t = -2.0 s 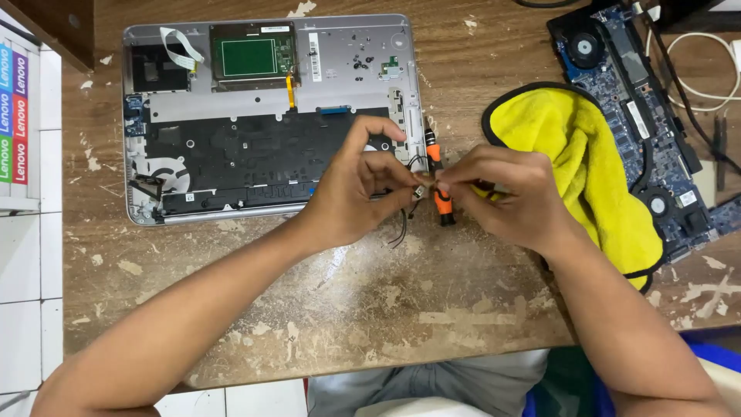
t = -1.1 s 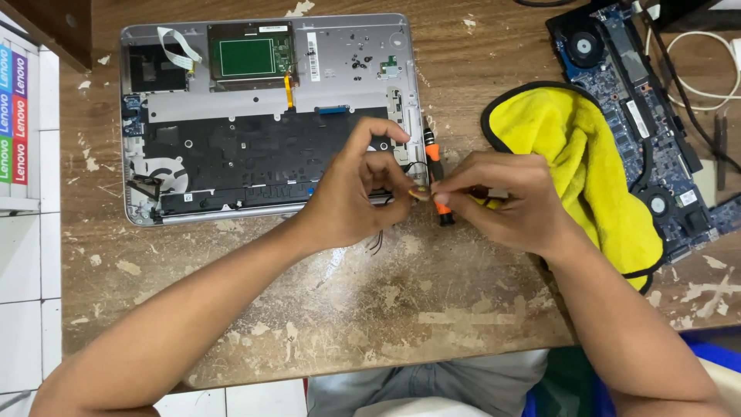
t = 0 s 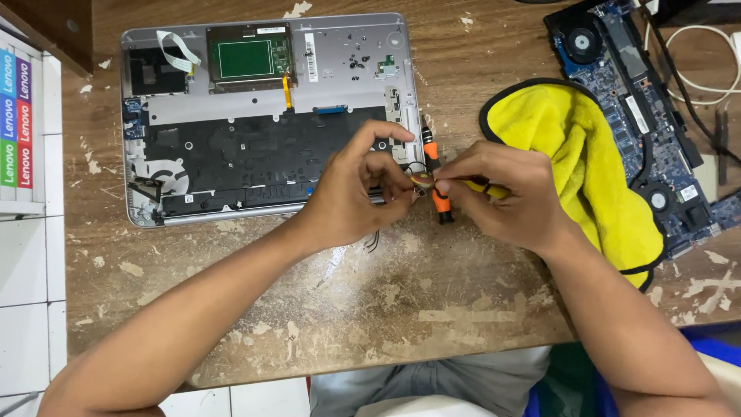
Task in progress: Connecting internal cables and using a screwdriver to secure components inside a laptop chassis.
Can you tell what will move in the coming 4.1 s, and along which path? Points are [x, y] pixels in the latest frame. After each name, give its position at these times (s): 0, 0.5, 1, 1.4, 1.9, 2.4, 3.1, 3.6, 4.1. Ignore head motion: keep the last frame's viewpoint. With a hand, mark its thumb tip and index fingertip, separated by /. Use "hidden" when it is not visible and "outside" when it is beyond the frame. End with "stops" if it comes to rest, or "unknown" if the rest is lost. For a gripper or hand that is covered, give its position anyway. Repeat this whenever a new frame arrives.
yellow and red handled small tool: [477, 188] [470, 189] [473, 194] [469, 205] [470, 202] [475, 197] [472, 197] [475, 197] [467, 193]
left hand: [409, 201]/[410, 138] [422, 202]/[413, 128] [419, 202]/[401, 119] [413, 200]/[400, 116] [413, 202]/[396, 104] [410, 190]/[378, 91] [417, 196]/[388, 93] [411, 194]/[390, 98] [411, 192]/[392, 100]
right hand: [434, 177]/[433, 180] [432, 184]/[427, 185] [440, 179]/[437, 185] [435, 195]/[436, 202] [433, 183]/[426, 193] [439, 183]/[441, 193] [435, 180]/[435, 184] [443, 180]/[438, 190] [436, 178]/[428, 185]

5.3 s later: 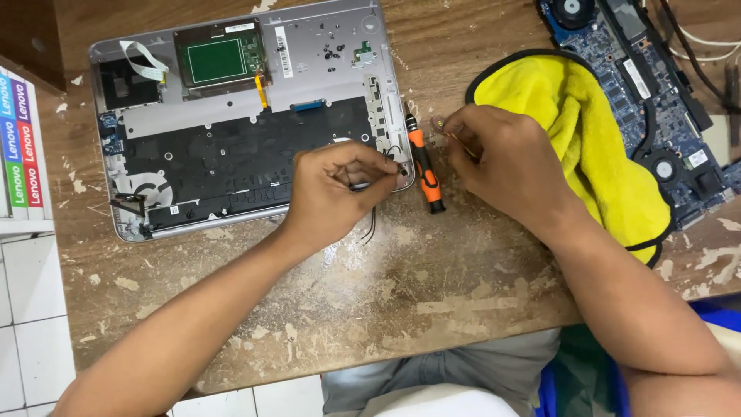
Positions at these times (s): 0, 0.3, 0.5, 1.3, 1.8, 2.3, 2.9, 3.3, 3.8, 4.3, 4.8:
thin black cable bundle with connector: [373, 184] [372, 182] [376, 184] [384, 186] stops
left hand: [401, 178]/[393, 169] [398, 172]/[402, 159] [401, 173]/[406, 162] [373, 160]/[405, 160] [394, 175]/[407, 173] [394, 178]/[406, 173] [394, 180]/[404, 175] [392, 177]/[400, 175] [393, 176]/[400, 177] [393, 177]/[399, 175] [390, 192]/[399, 174]
right hand: [449, 140]/[448, 134] [447, 138]/[442, 133] [421, 170]/[417, 165] [417, 170]/[413, 165] [419, 174]/[412, 166] [428, 168]/[417, 173] [425, 171]/[414, 174] [426, 176]/[425, 182] [439, 165]/[433, 174] [432, 170]/[418, 177] [439, 179]/[424, 181]

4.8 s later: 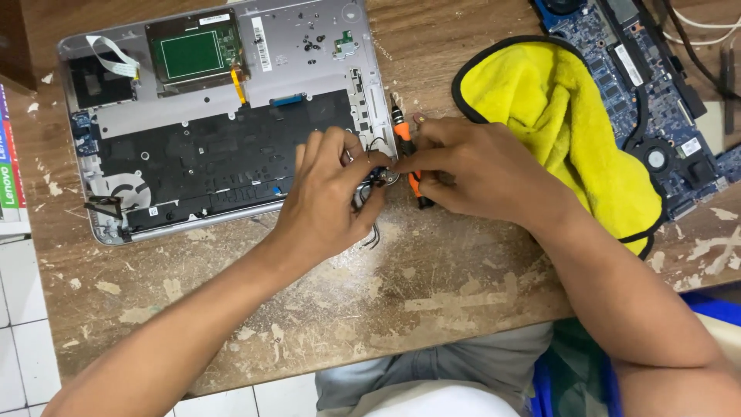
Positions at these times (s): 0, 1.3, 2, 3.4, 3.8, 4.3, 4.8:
orange and black screwdriver: [409, 149] [466, 126] [470, 110] [463, 123] stops
thin black cable bundle with connector: [373, 183] [372, 200] [372, 199] [369, 191] stops
left hand: [376, 187]/[384, 168] [395, 203]/[384, 175] [385, 201]/[382, 175] [390, 188]/[390, 177] [387, 184]/[389, 179] stops
right hand: [425, 173]/[409, 176] [456, 148]/[456, 137] [443, 117]/[462, 109] [459, 109]/[458, 113] [457, 108]/[456, 112] [454, 110]/[454, 110] [451, 110]/[452, 109]

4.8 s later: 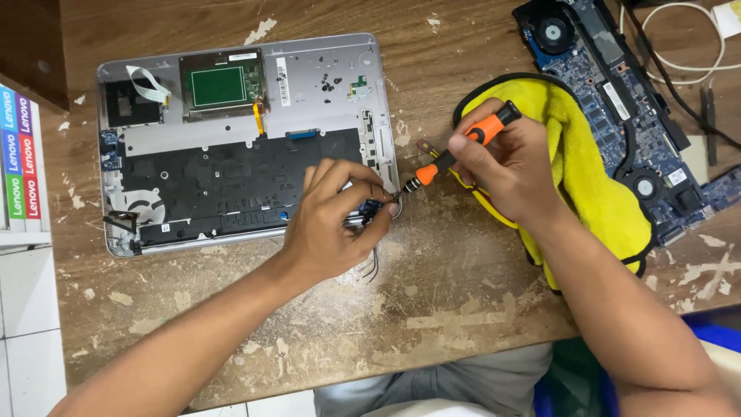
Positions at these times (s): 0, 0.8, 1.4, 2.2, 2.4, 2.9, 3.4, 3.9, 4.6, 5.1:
orange and black screwdriver: [459, 151] [460, 149] [453, 157] [450, 159] [448, 157] [470, 149] [466, 152] [447, 168] [430, 172] [420, 175]
left hand: [391, 205]/[385, 204] [396, 205]/[387, 203] [393, 205]/[386, 204] [390, 205]/[383, 206] [391, 204]/[381, 208] [391, 221]/[385, 204] [389, 221]/[382, 207] [383, 214]/[387, 199] stops
right hand: [451, 140]/[452, 139] [454, 140]/[454, 140] [443, 153]/[449, 147] [440, 155]/[441, 145] [439, 161]/[440, 146] [460, 144]/[463, 137] [454, 147]/[459, 136] [439, 179]/[483, 126] [424, 187]/[464, 149] [415, 185]/[439, 140]

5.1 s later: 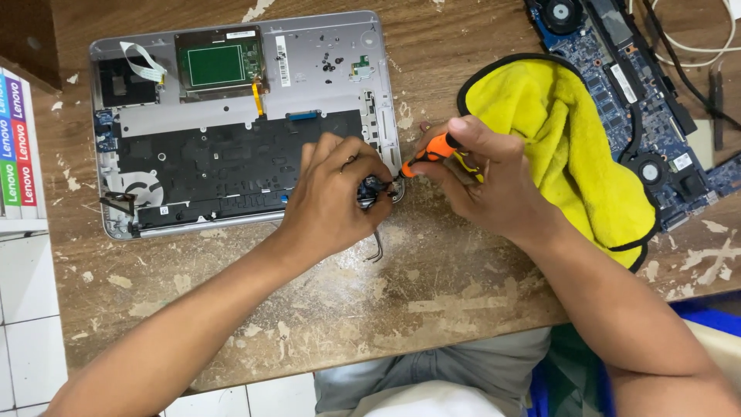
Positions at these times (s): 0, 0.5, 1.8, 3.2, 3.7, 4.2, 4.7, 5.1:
orange and black screwdriver: [427, 155] [411, 174] [414, 157] [409, 166] [407, 165] [411, 164] [407, 168] [414, 159]
left hand: [387, 197]/[387, 180] [386, 196]/[383, 175] [382, 202]/[383, 192] [387, 200]/[381, 203] [375, 197]/[381, 189] [384, 191]/[380, 192] [385, 188]/[382, 188] [387, 192]/[386, 189]
right hand: [421, 167]/[448, 117] [430, 183]/[416, 163] [399, 175]/[422, 131] [411, 183]/[418, 149] [406, 184]/[414, 146] [400, 181]/[412, 137] [402, 185]/[407, 153] [392, 181]/[412, 132]

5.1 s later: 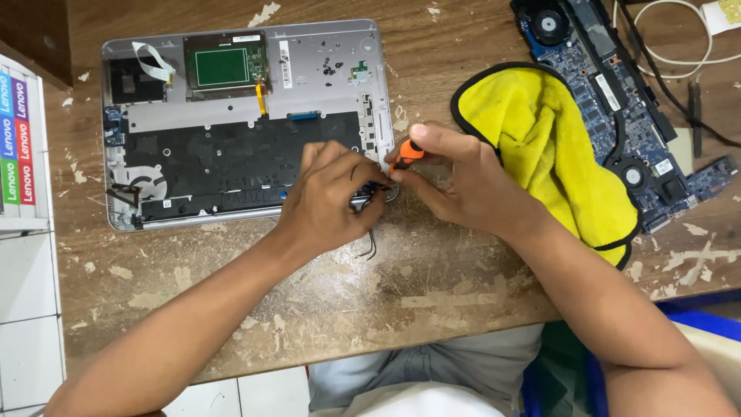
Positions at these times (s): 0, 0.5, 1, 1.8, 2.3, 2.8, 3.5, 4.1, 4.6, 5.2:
orange and black screwdriver: [406, 155] [398, 167] [423, 145] [416, 153] [411, 157] [424, 150] [414, 157] stops
right hand: [386, 177]/[404, 129] [394, 179]/[396, 147] [406, 165]/[445, 99] [398, 170]/[426, 114] [397, 174]/[415, 120] [404, 168]/[440, 110] [398, 171]/[422, 120] stops

